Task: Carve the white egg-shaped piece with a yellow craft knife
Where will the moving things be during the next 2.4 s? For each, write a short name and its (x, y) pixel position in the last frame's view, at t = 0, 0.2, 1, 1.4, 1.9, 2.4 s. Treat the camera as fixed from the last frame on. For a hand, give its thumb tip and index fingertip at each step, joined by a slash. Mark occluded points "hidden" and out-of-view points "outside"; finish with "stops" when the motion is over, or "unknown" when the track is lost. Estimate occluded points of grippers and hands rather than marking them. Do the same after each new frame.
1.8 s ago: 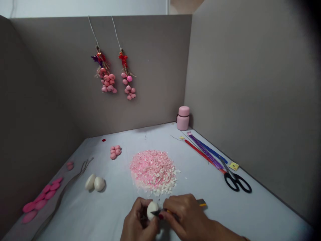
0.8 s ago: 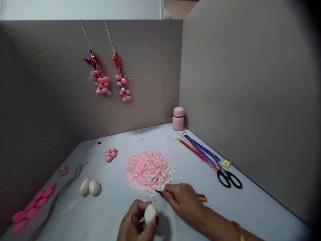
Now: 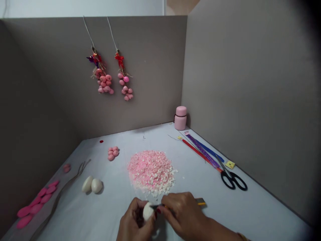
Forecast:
white egg-shaped piece: (148, 212) (148, 211) (150, 208) (151, 206) (151, 203) (150, 206)
yellow craft knife: (178, 204) (180, 201) (181, 198) (179, 201) stops
right hand: (162, 203)/(167, 213) (162, 199)/(167, 211) (164, 195)/(170, 208) (163, 201)/(169, 214) (162, 205)/(168, 215) (162, 204)/(167, 215)

